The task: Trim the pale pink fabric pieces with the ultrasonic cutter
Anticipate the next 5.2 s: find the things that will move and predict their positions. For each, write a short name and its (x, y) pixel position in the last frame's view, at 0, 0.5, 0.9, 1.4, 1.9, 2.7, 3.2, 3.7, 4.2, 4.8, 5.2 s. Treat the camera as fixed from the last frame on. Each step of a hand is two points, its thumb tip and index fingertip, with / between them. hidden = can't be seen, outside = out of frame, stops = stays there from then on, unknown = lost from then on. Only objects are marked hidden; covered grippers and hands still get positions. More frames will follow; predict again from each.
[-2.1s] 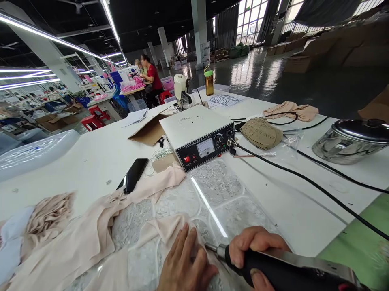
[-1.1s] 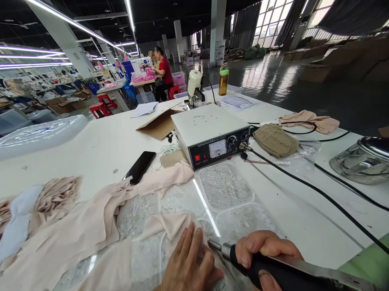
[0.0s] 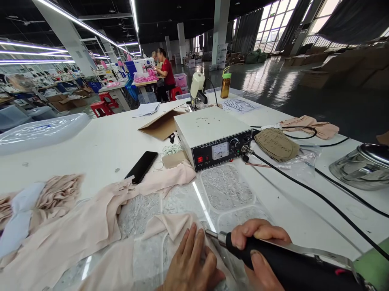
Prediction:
black ultrasonic cutter handpiece: (289, 262) (306, 272) outside outside outside outside outside outside outside outside outside
pale pink fabric piece: (169, 228) (170, 229) (167, 246) (188, 256) (187, 259) (180, 260) (177, 263) stops
left hand: (222, 268)/(209, 250) (220, 266)/(210, 252) (191, 243)/(203, 240) (191, 222)/(190, 232) (205, 227)/(224, 235) (212, 240)/(213, 245) (212, 245)/(212, 254) (215, 247)/(213, 256) (214, 242)/(221, 249) (217, 249)/(225, 258) (212, 244)/(224, 256)
right hand: (253, 243)/(257, 242) (260, 242)/(266, 239) outside outside/(340, 283) outside outside/(313, 286) outside/(324, 288) outside/(316, 269) (315, 286)/(306, 263) (304, 271)/(297, 252) (305, 273)/(298, 253)

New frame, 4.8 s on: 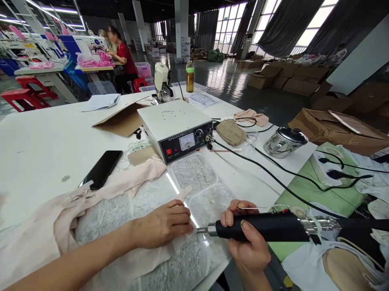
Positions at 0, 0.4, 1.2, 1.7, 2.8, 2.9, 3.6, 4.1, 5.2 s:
black ultrasonic cutter handpiece: (266, 227) (267, 228) (263, 212) (275, 222) (274, 226) (275, 227) (277, 231) (276, 231) (275, 237)
right hand: (245, 219)/(241, 208) (246, 220)/(242, 209) (243, 209)/(240, 199) (253, 218)/(248, 206) (255, 219)/(249, 209) (254, 219)/(249, 208) (256, 222)/(249, 210) (251, 222)/(249, 215) (249, 227)/(246, 224)

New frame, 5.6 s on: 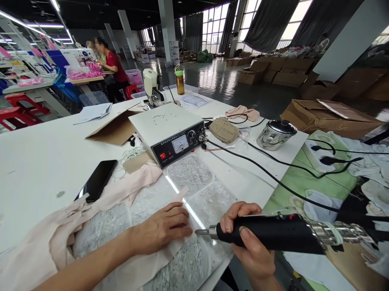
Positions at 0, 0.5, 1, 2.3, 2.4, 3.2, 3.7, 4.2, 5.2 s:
black ultrasonic cutter handpiece: (272, 232) (274, 232) (262, 235) (258, 234) (257, 232) (255, 232) (258, 232) (251, 227) (244, 222)
left hand: (185, 231)/(192, 234) (179, 228)/(191, 231) (180, 231)/(189, 231) (180, 229)/(189, 228) (180, 229)/(189, 227) (179, 229)/(189, 227) (177, 225)/(184, 222) (178, 226)/(182, 223) (177, 226)/(180, 223)
right hand: (245, 225)/(243, 219) (243, 224)/(240, 218) (240, 224)/(238, 221) (240, 225)/(238, 221) (236, 223)/(235, 219) (231, 222)/(231, 220) (232, 223)/(231, 219) (225, 219)/(224, 214) (215, 214)/(218, 212)

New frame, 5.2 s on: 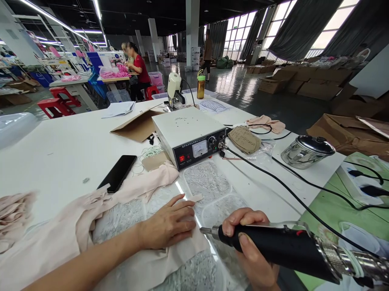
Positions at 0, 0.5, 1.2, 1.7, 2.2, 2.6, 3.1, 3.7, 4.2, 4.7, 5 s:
black ultrasonic cutter handpiece: (280, 247) (277, 242) (267, 238) (297, 284) outside outside (301, 285) (293, 279) (291, 273) (273, 235) (272, 235)
pale pink fabric piece: (165, 257) (165, 257) (165, 257) (176, 261) (181, 284) (182, 281) (182, 280) (183, 279) (183, 278) (180, 270) (181, 270)
left hand: (193, 233)/(195, 229) (192, 233)/(196, 227) (191, 233)/(196, 226) (187, 282)/(195, 264) (189, 263)/(200, 255) (189, 255)/(198, 250) (189, 252)/(199, 247) (188, 253)/(198, 247) (188, 254)/(199, 247) (186, 245)/(196, 236) (187, 249)/(197, 239)
right hand: (244, 230)/(245, 228) (242, 225)/(243, 219) (233, 222)/(238, 220) (259, 264)/(257, 255) (265, 274)/(262, 261) (265, 274)/(261, 260) (262, 270)/(259, 255) (254, 260)/(253, 248) (250, 252)/(253, 246) (234, 217)/(239, 208) (236, 216)/(240, 208)

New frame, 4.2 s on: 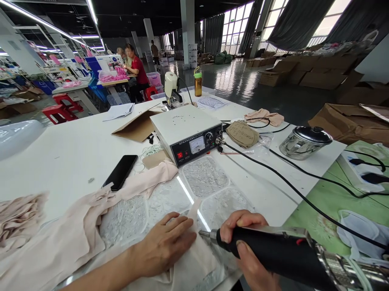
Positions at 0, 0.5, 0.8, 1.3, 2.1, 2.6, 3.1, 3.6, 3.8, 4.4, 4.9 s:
black ultrasonic cutter handpiece: (277, 251) (262, 220) (261, 220) (260, 218) (278, 250) (278, 252) (285, 263) (293, 271) (292, 271) (292, 273) (275, 236)
pale pink fabric piece: (182, 264) (180, 257) (180, 257) (180, 258) (185, 259) (187, 259) (187, 261) (191, 261) (191, 261) (190, 259) (188, 256)
left hand: (187, 242)/(197, 236) (184, 235)/(194, 227) (185, 238)/(196, 230) (184, 246)/(192, 235) (183, 253)/(192, 235) (185, 257)/(194, 237) (186, 256)/(196, 238) (187, 256)/(199, 240) (187, 258)/(199, 239) (187, 254)/(200, 238) (187, 258)/(198, 240)
right hand: (241, 236)/(244, 230) (227, 206)/(232, 198) (229, 205)/(233, 197) (229, 204)/(232, 197) (251, 238)/(248, 229) (248, 243)/(246, 232) (253, 251)/(250, 242) (256, 254)/(255, 243) (254, 255)/(253, 242) (257, 257)/(255, 245) (240, 219)/(242, 208)

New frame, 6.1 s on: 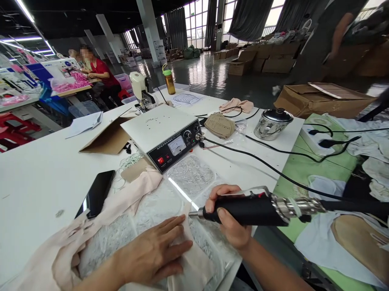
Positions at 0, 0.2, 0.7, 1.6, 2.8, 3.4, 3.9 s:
black ultrasonic cutter handpiece: (249, 210) (261, 224) (246, 237) (244, 234) (235, 212) (239, 216) (235, 215)
pale pink fabric piece: (185, 268) (185, 269) (182, 279) stops
left hand: (182, 269)/(193, 245) (183, 273)/(192, 247) (183, 278)/(192, 248) stops
right hand: (221, 208)/(220, 198) (231, 222)/(229, 212) (221, 230)/(219, 222) (217, 234)/(219, 232) (211, 207)/(211, 201) (214, 212)/(214, 206) (210, 213)/(210, 207)

